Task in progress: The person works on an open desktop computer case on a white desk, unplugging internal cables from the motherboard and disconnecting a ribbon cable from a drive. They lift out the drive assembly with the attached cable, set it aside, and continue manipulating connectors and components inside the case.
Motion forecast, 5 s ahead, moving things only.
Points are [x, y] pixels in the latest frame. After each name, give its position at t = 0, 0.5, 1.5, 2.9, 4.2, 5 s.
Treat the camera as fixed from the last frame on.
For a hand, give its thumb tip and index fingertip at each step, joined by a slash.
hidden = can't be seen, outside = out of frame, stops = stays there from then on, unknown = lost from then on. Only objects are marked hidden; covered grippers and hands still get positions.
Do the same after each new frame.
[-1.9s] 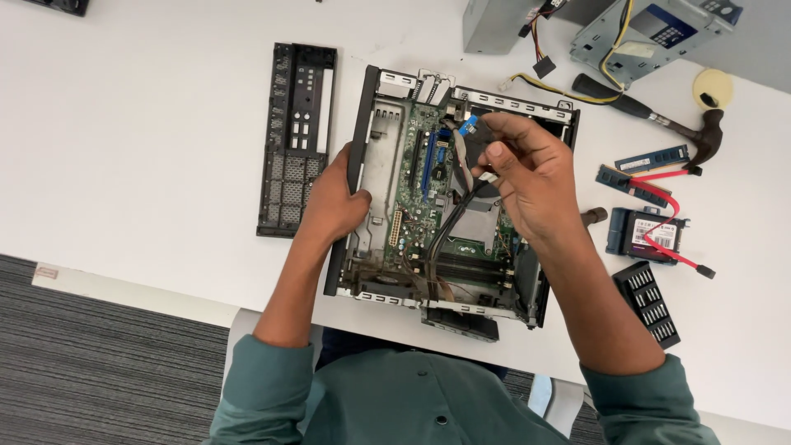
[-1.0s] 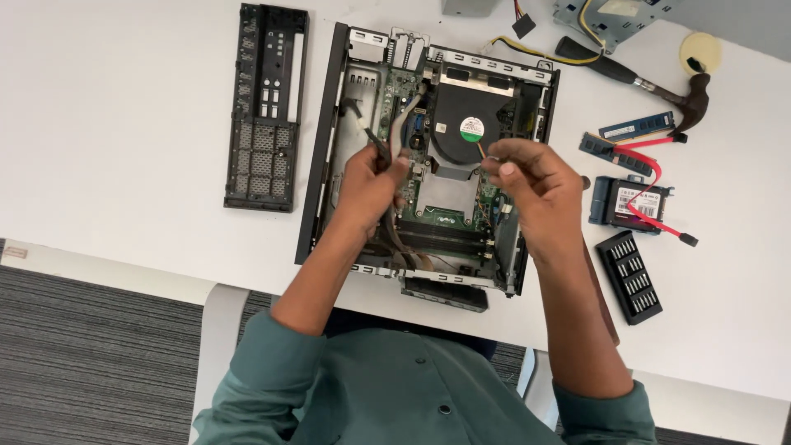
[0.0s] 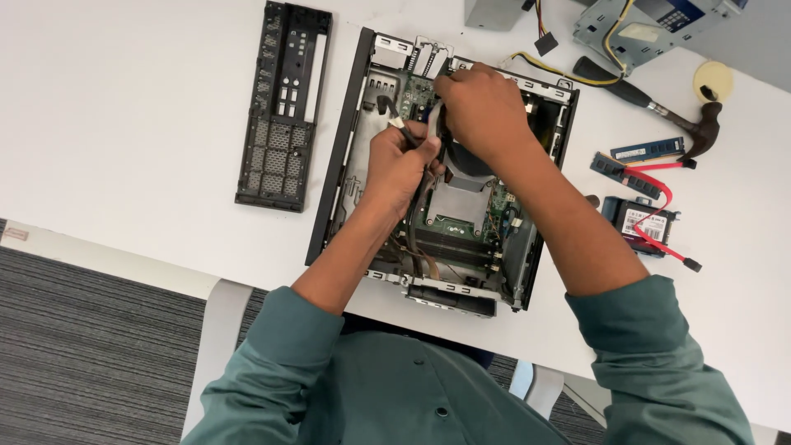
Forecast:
metal USB port panel with cables: [451, 300] [453, 304] [448, 305] [484, 375] [694, 374] [626, 184]
left hand: [438, 139]/[437, 140] [403, 108]/[411, 96] [438, 200]/[436, 192] [456, 283]/[453, 275] [463, 334]/[471, 361] [420, 249]/[421, 253]
right hand: [454, 108]/[441, 90] [463, 103]/[446, 86] [526, 233]/[538, 213] [500, 375]/[493, 364] [700, 396]/[658, 361] [658, 213]/[622, 181]

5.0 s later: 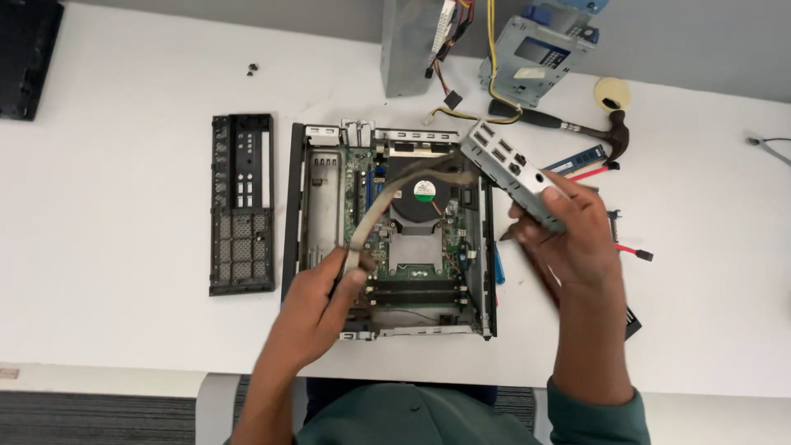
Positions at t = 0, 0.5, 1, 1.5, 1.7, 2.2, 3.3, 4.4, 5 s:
metal USB port panel with cables: [517, 173] [470, 165] [412, 195] [409, 194] [407, 195] [425, 156] [475, 145] [429, 211] [486, 190]
left hand: [365, 271]/[372, 276] [428, 246]/[434, 253] [362, 202]/[371, 196] [355, 212]/[377, 211] [353, 211]/[377, 213] [348, 203]/[381, 205] [344, 152]/[373, 133] [313, 239]/[343, 215] [344, 305]/[381, 285]
right hand: [551, 190]/[523, 173] [517, 181]/[490, 147] [435, 209]/[426, 179] [435, 224]/[421, 179] [432, 224]/[419, 177] [447, 195]/[445, 152] [514, 138]/[497, 148] [483, 192]/[464, 207] [548, 177]/[529, 195]

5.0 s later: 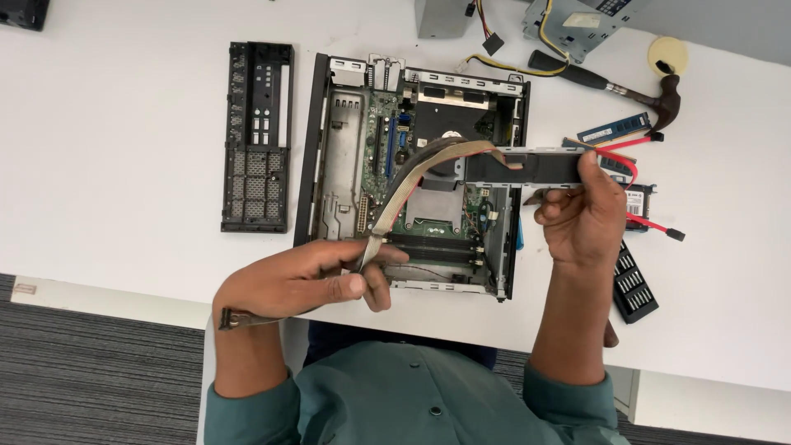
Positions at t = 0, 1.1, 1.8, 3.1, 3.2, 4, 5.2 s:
metal USB port panel with cables: [525, 167] [514, 168] [554, 154] [443, 172] [441, 172] [437, 176] [433, 210]
left hand: [361, 281]/[400, 261] [410, 238]/[457, 246] [391, 244]/[389, 222] [500, 277]/[502, 267] [499, 276]/[501, 266] [496, 273]/[497, 264] [458, 238]/[471, 224]
right hand: [595, 157]/[570, 175] [572, 171]/[551, 179] [564, 208]/[578, 157] [471, 197]/[474, 154] [470, 198]/[471, 156] [466, 200]/[465, 156] [479, 251]/[482, 190]

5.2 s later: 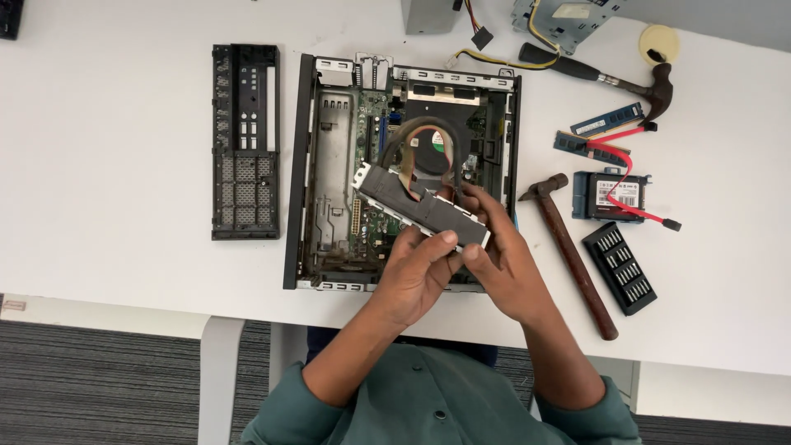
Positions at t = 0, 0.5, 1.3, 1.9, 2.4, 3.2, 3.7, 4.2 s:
metal USB port panel with cables: [420, 208] [437, 216] [419, 214] hidden hidden [369, 31] [358, 16] [348, 17]
left hand: [446, 234]/[459, 221] [384, 229]/[395, 197] [374, 247]/[380, 192] unknown
right hand: [466, 247]/[469, 186] [483, 236]/[479, 201] [478, 235]/[451, 218] [503, 237]/[491, 209] [504, 242]/[498, 224] [494, 244]/[491, 227] [489, 248]/[490, 231] [488, 239]/[497, 212]

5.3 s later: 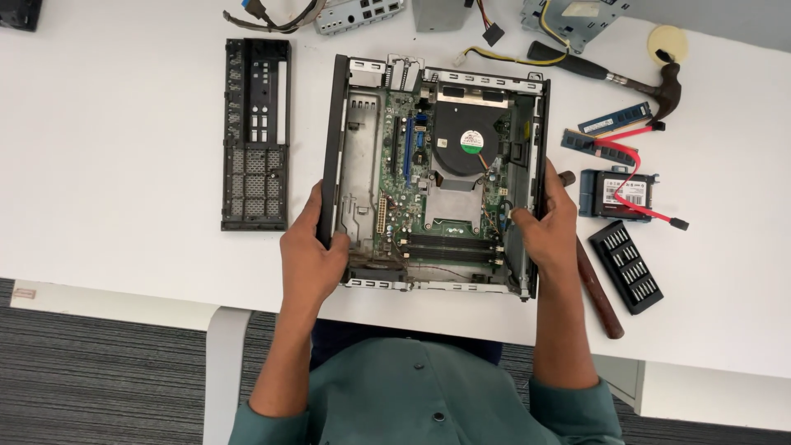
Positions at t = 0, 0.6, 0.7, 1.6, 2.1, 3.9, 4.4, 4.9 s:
metal USB port panel with cables: [360, 12] [360, 12] [360, 12] [360, 12] [360, 12] hidden [344, 290] [319, 261]
left hand: [337, 235]/[321, 178] [337, 230]/[317, 175] [337, 231]/[317, 176] [336, 229]/[315, 176] [336, 230]/[316, 175] outside [499, 179]/[502, 139] [475, 211]/[490, 188]
right hand: [519, 213]/[533, 153] [513, 208]/[535, 155] [512, 207]/[536, 156] [513, 206]/[537, 154] [513, 206]/[537, 155] [527, 180]/[573, 140] [560, 204]/[541, 181] [493, 216]/[513, 186]

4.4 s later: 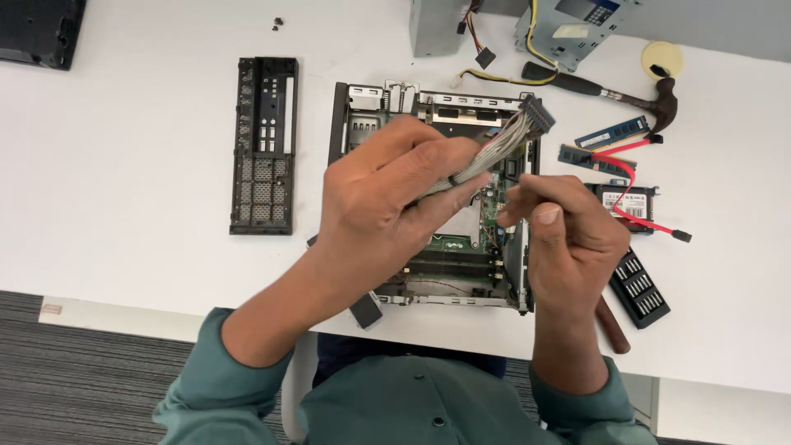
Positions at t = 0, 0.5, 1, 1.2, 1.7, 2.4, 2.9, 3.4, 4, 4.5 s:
metal USB port panel with cables: [352, 294] [335, 272] [313, 274] [294, 310] [300, 340] [475, 363] [462, 373] [433, 352] [432, 344] [431, 340]
left hand: [479, 180]/[476, 144] [467, 213]/[478, 191] [442, 194]/[447, 166] [382, 128]/[387, 113] [270, 106]/[344, 59] [390, 106]/[403, 111] [400, 137]/[418, 127] [410, 124]/[420, 115] [407, 126]/[424, 115] [416, 120]/[422, 111]
right hand: [543, 203]/[526, 184] [479, 215]/[497, 187] [497, 207]/[498, 191] [480, 222]/[481, 208] [312, 381]/[311, 262] [444, 350]/[404, 286] [438, 351]/[394, 299] [407, 331]/[376, 287] [403, 324]/[370, 284] [404, 318]/[369, 278]

